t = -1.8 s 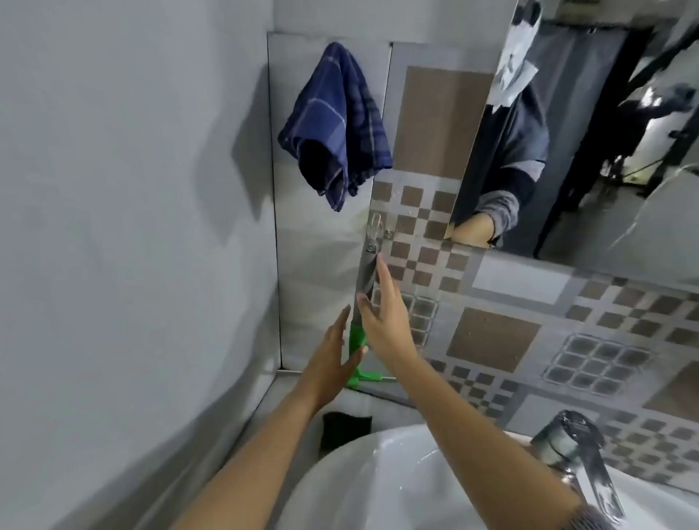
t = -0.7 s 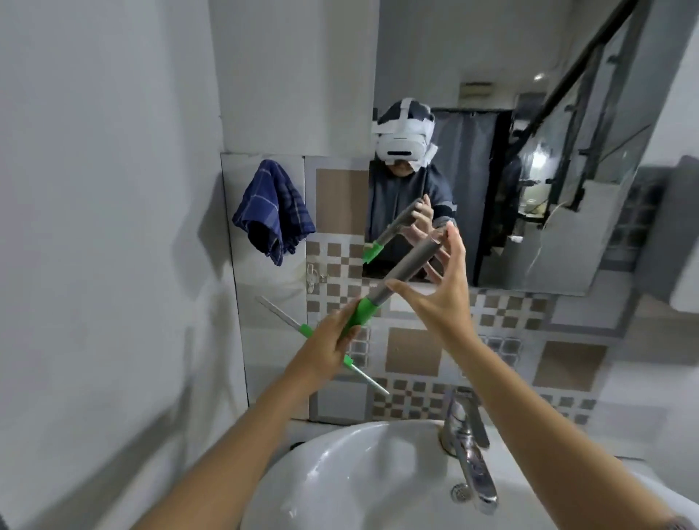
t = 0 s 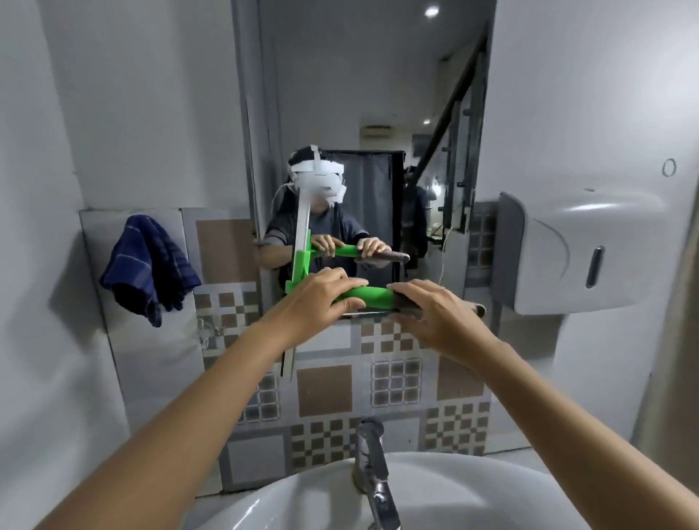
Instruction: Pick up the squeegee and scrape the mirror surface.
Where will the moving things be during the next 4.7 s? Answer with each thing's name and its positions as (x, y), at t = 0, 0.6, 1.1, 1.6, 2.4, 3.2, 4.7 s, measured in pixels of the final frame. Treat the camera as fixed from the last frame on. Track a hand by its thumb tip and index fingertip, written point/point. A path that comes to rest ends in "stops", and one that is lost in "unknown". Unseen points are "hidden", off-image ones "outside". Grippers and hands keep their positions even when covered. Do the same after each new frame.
green and gray squeegee: (374, 297) (389, 170) (348, 27) (325, 6) (322, 11) (433, 24) (425, 101)
left hand: (364, 297)/(368, 273) (377, 180)/(370, 156) (301, 144)/(261, 112) (307, 169)/(258, 123) (305, 172)/(257, 136) (306, 174)/(262, 138) (304, 175)/(257, 130)
right hand: (393, 314)/(389, 283) (404, 189)/(392, 161) (371, 42)/(360, 10) (348, 17)/outside (346, 18)/outside (457, 39)/(454, 14) (417, 114)/(422, 127)

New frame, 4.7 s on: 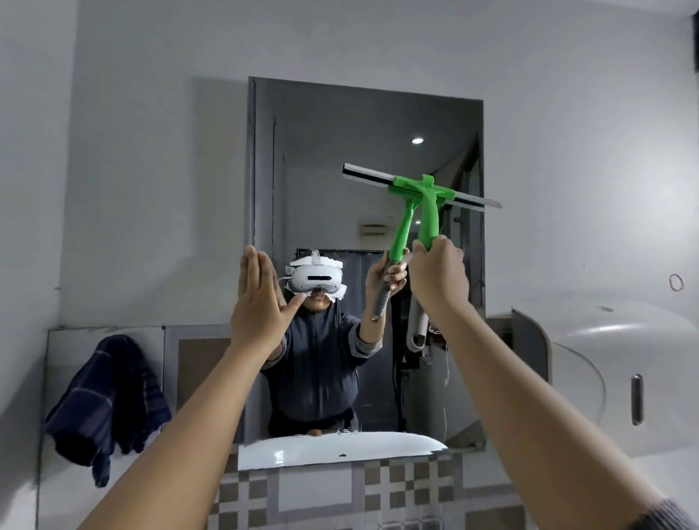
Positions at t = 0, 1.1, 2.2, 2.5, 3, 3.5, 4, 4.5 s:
green and gray squeegee: (429, 226) (334, 236) (385, 239) (403, 249) (452, 267) (456, 293) (437, 324) (382, 323)
left hand: (304, 291)/(258, 248) (302, 328)/(263, 285) (318, 352)/(277, 311) (305, 357)/(264, 315) (306, 355)/(268, 313) (307, 357)/(268, 313) (304, 360)/(266, 314) (300, 373)/(269, 321)
right hand: (422, 237)/(427, 247) (332, 253)/(352, 239) (400, 252)/(402, 223) (422, 264)/(421, 234) (468, 283)/(468, 255) (475, 315)/(476, 292) (436, 346)/(450, 333) (365, 330)/(374, 338)

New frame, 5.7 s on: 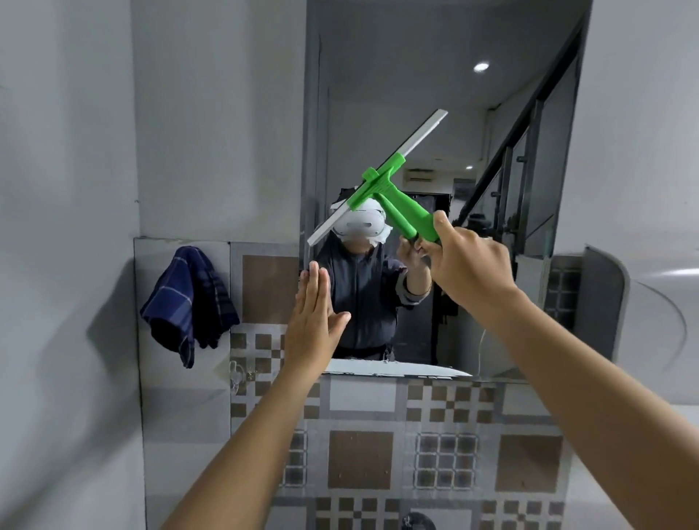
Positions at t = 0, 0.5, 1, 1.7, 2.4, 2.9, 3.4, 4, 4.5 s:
green and gray squeegee: (413, 212) (479, 227) (511, 265) (488, 323) (401, 339) (357, 365) (394, 377) (482, 380) (493, 400)
left hand: (348, 315)/(320, 270) (348, 315)/(321, 269) (348, 315)/(320, 268) (327, 212)/(323, 170) (322, 221)/(322, 173) (333, 227)/(324, 182) (337, 246)/(322, 205) (341, 252)/(324, 214) (343, 254)/(325, 212)
right hand: (426, 235)/(440, 201) (493, 248)/(502, 218) (521, 294)/(537, 266) (480, 348)/(502, 331) (377, 354)/(379, 363) (335, 384)/(359, 364) (405, 423)/(417, 385) (494, 424)/(506, 389) (488, 426)/(506, 408)

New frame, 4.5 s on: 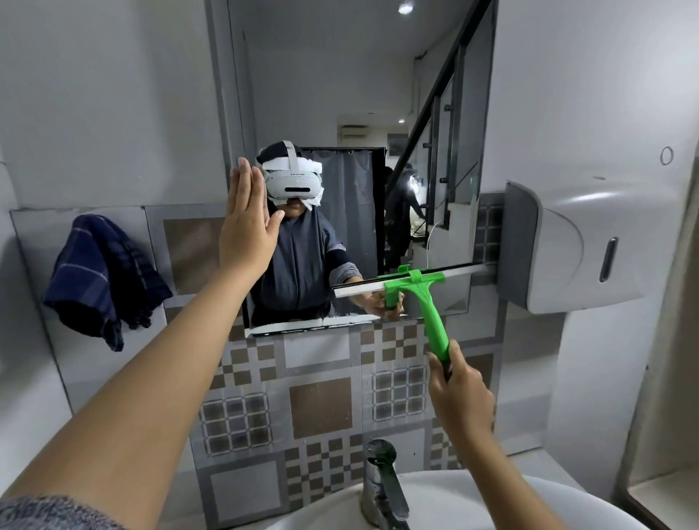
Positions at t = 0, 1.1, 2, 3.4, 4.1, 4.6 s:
green and gray squeegee: (436, 331) (365, 356) (328, 410) (281, 354) (189, 437) (153, 506)
left hand: (279, 209)/(252, 164) (278, 209)/(252, 165) (279, 267)/(265, 225) (269, 386)/(265, 348) (209, 457)/(194, 415) (184, 528)/(161, 487)
right hand: (433, 354)/(447, 336) (349, 374)/(347, 387) (322, 428)/(333, 417) (312, 324)/(335, 272) (199, 392)/(233, 328) (156, 472)/(180, 406)

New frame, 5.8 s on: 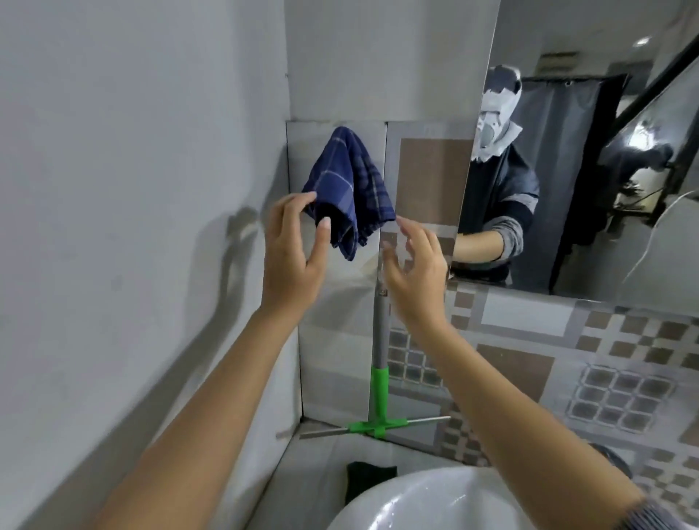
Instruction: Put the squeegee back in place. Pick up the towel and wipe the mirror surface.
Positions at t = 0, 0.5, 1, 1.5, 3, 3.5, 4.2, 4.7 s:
blue plaid towel: (348, 191) (361, 192) (407, 133) (514, 279) (696, 146) outside outside outside
left hand: (321, 217)/(314, 197) (349, 186)/(340, 136) (429, 130)/(391, 50) (537, 227)/(581, 206) (660, 81)/(666, 31) outside outside outside
right hand: (386, 242)/(394, 217) (389, 173)/(385, 172) outside (557, 101)/(517, 94) outside outside outside outside

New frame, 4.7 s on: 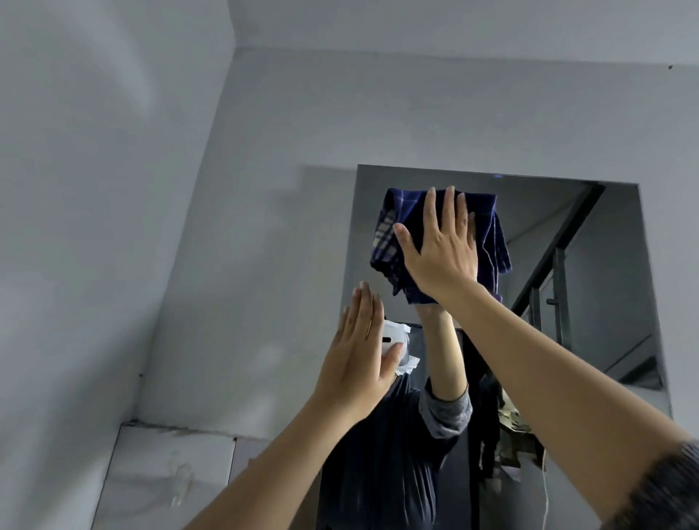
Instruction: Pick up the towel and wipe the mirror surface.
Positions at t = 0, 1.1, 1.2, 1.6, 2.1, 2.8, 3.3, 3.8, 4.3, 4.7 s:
blue plaid towel: (440, 245) (473, 259) (433, 262) (548, 298) (522, 349) (574, 377) (543, 458) (419, 513) outside outside
left hand: (401, 338)/(376, 289) (393, 393)/(368, 335) (389, 406)/(365, 347) (384, 423)/(359, 367) (388, 454)/(359, 393) (393, 512)/(362, 445) (398, 336)/(389, 289) (394, 342)/(387, 295) (385, 376)/(377, 327) (340, 523)/(343, 499)
right hand: (400, 225)/(435, 188) (429, 232)/(470, 204) (391, 245)/(421, 207) (498, 307)/(501, 257) (478, 312)/(526, 297) (521, 383)/(523, 330) (497, 412)/(547, 393) outside/(358, 481) outside outside

